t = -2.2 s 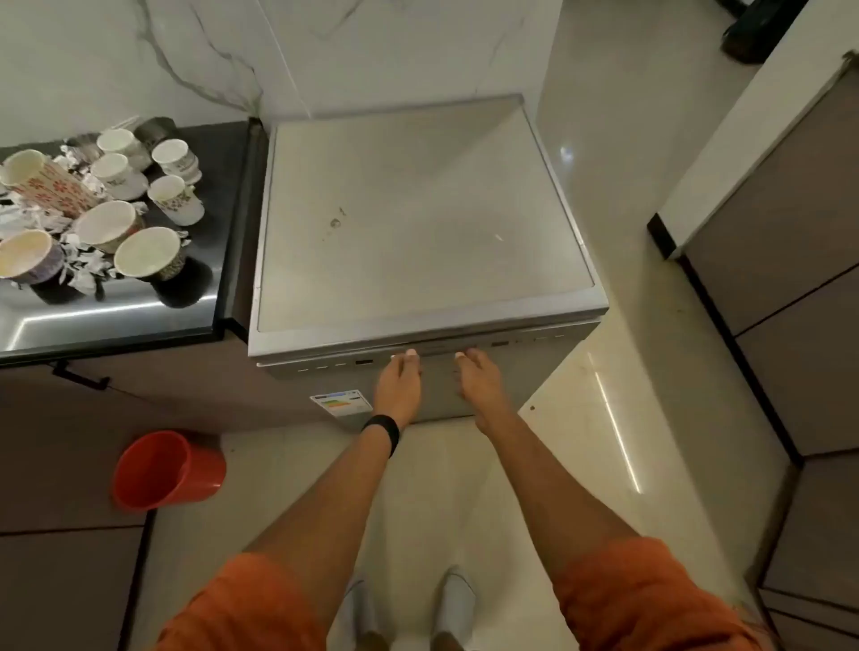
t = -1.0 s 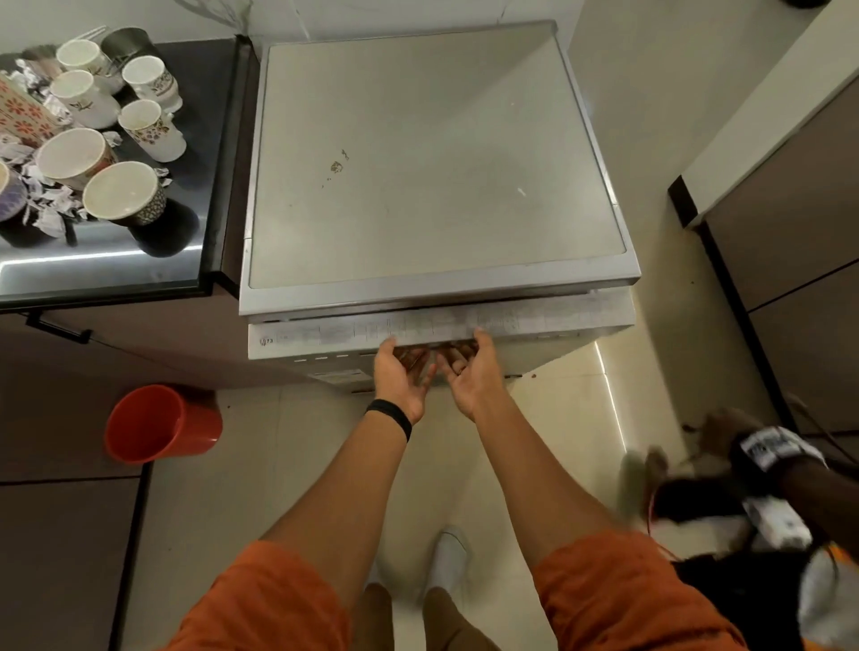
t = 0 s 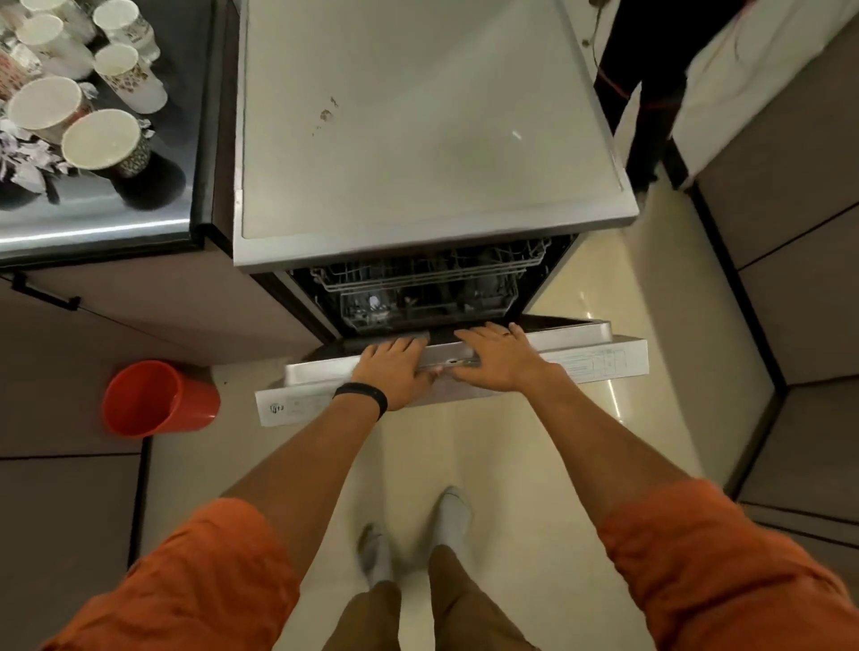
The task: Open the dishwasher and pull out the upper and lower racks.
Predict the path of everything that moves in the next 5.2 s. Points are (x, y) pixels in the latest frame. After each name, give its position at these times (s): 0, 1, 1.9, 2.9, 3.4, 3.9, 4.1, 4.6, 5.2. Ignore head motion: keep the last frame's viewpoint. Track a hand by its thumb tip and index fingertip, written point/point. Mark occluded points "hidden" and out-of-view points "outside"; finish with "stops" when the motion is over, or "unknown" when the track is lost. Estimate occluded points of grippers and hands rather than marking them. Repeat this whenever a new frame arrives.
silver dishwasher door: (450, 365) (448, 439) (442, 421) (447, 439) stops
lower wire rack with cutlery basket: (429, 303) (429, 303) (429, 303) (429, 303) (429, 303) (424, 295) (424, 297) (427, 315) (438, 373)
left hand: (439, 366)/(423, 339) (461, 548)/(446, 511) (455, 550)/(445, 515) (451, 478)/(444, 445) (424, 366)/(419, 337) (423, 333)/(420, 303) (426, 336)/(420, 306) (432, 381)/(428, 351) (445, 483)/(442, 450)
right hand: (449, 366)/(458, 328) (455, 568)/(470, 508) (458, 561)/(464, 511) (458, 493)/(463, 447) (442, 380)/(448, 336) (436, 341)/(437, 300) (438, 345)/(437, 303) (447, 391)/(445, 348) (466, 496)/(460, 447)

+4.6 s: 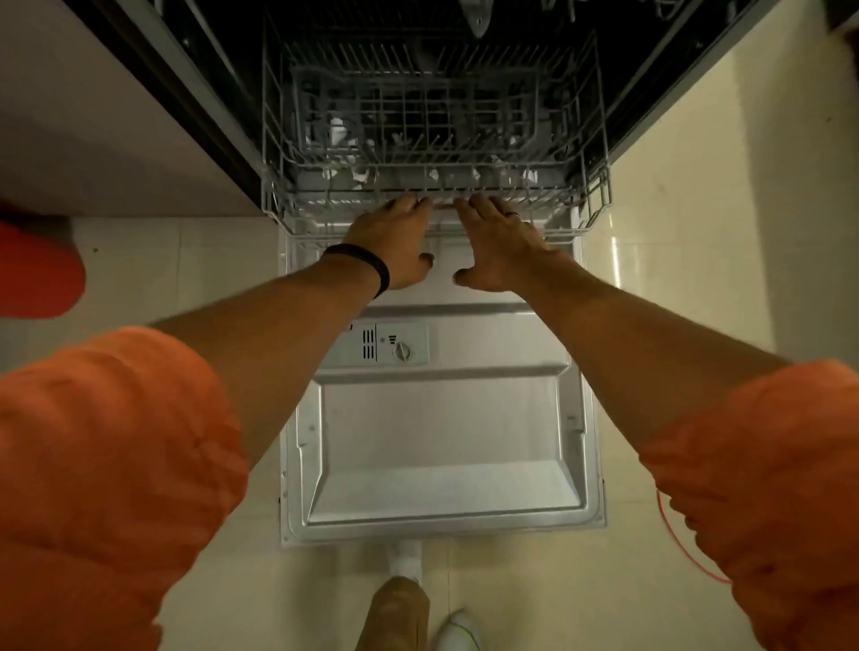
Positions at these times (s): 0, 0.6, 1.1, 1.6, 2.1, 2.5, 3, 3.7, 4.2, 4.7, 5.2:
lower wire rack with cutlery basket: (432, 134) (443, 253) (443, 318) (446, 344) stops
upper wire rack with spray arm: outside outside outside outside outside outside outside (459, 24) (464, 89) (466, 152) (468, 157)
left hand: (430, 257)/(427, 197) (436, 452)/(435, 389) (444, 564)/(439, 495) (435, 508)/(437, 430) (420, 146)/(421, 1) outside (423, 59)/outside (448, 292)/(428, 149) (459, 430)/(438, 292) (468, 607)/(441, 458) outside/(449, 493)
right hand: (456, 280)/(463, 195) (473, 478)/(471, 386) (471, 588)/(475, 488) (485, 539)/(478, 443) (505, 203)/(515, 34) (501, 8)/outside (499, 86)/outside (529, 317)/(562, 144) (539, 450)/(576, 283) (551, 627)/(581, 450) outside/(594, 484)

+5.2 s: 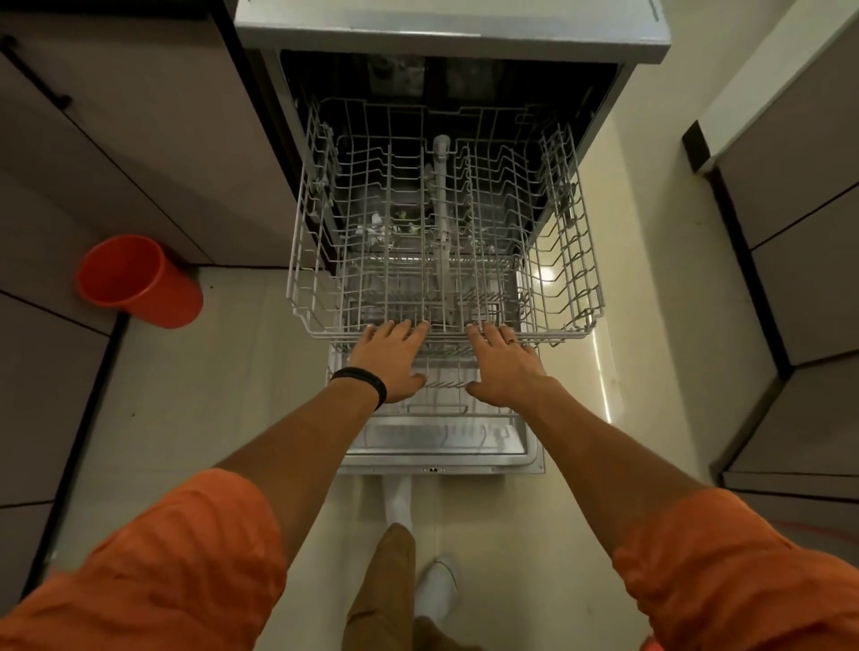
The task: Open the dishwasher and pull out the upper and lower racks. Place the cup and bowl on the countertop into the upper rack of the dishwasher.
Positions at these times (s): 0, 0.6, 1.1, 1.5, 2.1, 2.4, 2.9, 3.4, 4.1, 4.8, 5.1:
upper wire rack with spray arm: (443, 228) (446, 248) stops
left hand: (427, 372)/(423, 317) (313, 286)/(301, 200) outside outside outside outside outside outside outside outside outside
right hand: (468, 385)/(472, 319) (390, 293)/(403, 187) (59, 126)/outside outside outside outside outside outside outside outside outside

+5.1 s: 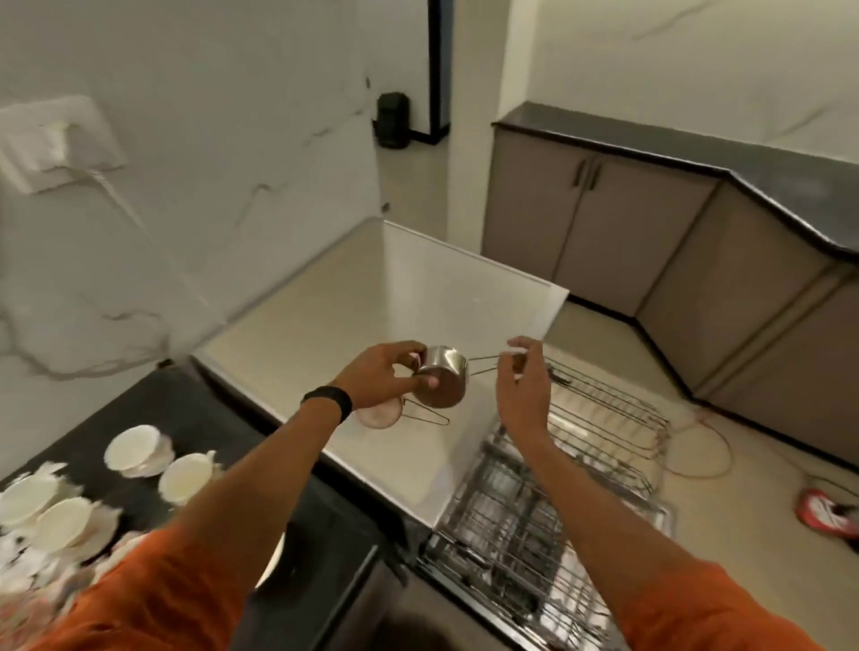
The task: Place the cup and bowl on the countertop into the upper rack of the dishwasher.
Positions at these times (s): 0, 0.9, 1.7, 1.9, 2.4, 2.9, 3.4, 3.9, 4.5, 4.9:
larger steel cup with wire handle: (440, 376) (603, 415) (589, 418) stops
smaller steel cup with wire handle: (380, 409) (547, 440) (546, 427) (553, 420) (552, 421) (539, 388) stops
left hand: (433, 384)/(430, 356) (600, 405)/(574, 399) (568, 425)/(548, 406) (579, 415)/(557, 406) (573, 406)/(553, 400) (545, 381)/(538, 379) (542, 385)/(536, 393) (547, 394)/(541, 389) (590, 396)/(583, 388) (536, 383)/(527, 369)
right hand: (505, 353)/(506, 345) (600, 432)/(618, 390) (587, 420)/(595, 405) (588, 421)/(596, 407) (560, 427)/(567, 410) (537, 396)/(550, 387) (534, 399)/(547, 389) (541, 405)/(556, 390) (587, 397)/(586, 390) (544, 380)/(539, 367)

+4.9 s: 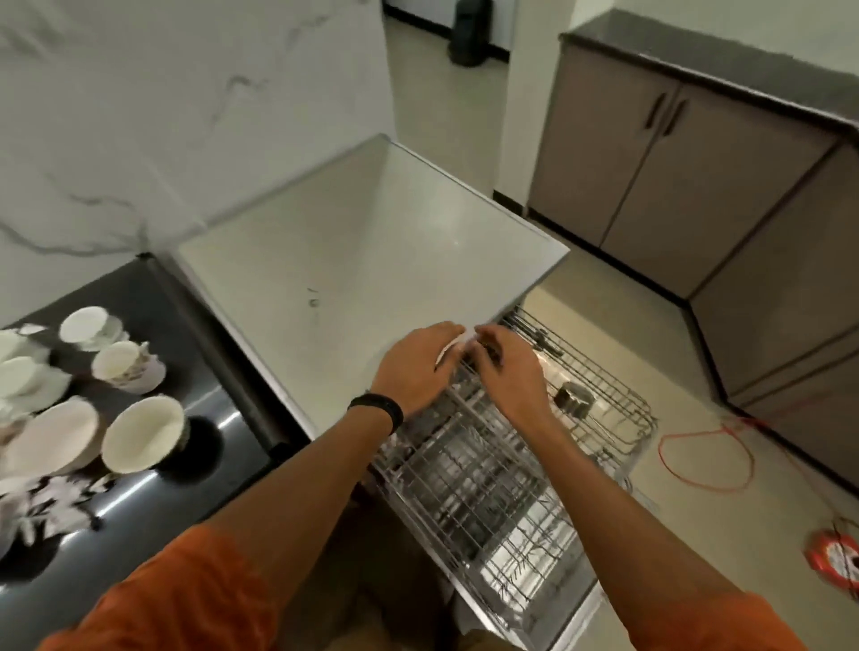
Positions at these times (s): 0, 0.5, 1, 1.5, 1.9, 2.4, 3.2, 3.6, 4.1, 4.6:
dark patterned bowl: (145, 435) (145, 435) (149, 433) (172, 399) (344, 382) (546, 415) (573, 448) (573, 452) (574, 449) hidden
left hand: (459, 342)/(461, 326) (217, 371)/(222, 350) (83, 476)/(91, 446) (126, 452)/(89, 404) (330, 434)/(304, 355) (568, 446)/(562, 383) (569, 451)/(584, 430) (561, 449)/(578, 433) (559, 447)/(577, 424) (539, 437)/(545, 410)
right hand: (473, 342)/(478, 326) (251, 372)/(257, 348) (121, 485)/(122, 439) (149, 440)/(156, 433) (346, 410)/(338, 408) (567, 442)/(583, 404) (584, 456)/(596, 440) (573, 459)/(592, 443) (564, 460)/(584, 445) (549, 447)/(557, 423)

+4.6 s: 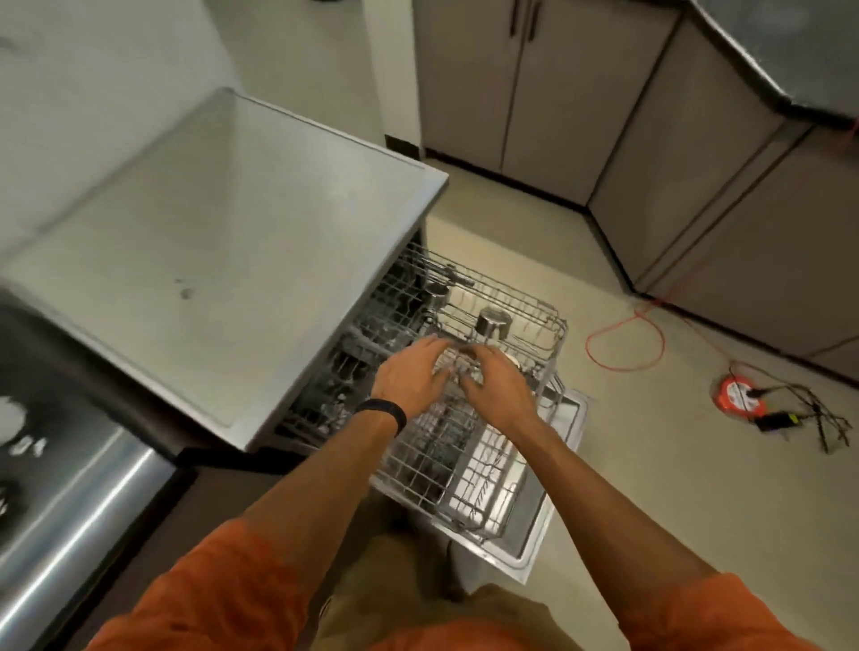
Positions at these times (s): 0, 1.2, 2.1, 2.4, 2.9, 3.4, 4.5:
white floral bowl: hidden outside (207, 363) (367, 351) (452, 352) (460, 341) (458, 351)
left hand: (449, 365)/(451, 338) outside (190, 391)/(180, 344) (345, 359)/(352, 324) (448, 362)/(443, 330) (451, 352)/(456, 329) (441, 363)/(446, 345)
right hand: (460, 372)/(465, 348) outside (178, 408)/(240, 318) (345, 378)/(392, 313) (438, 376)/(470, 350) (455, 358)/(469, 340) (456, 379)/(464, 350)

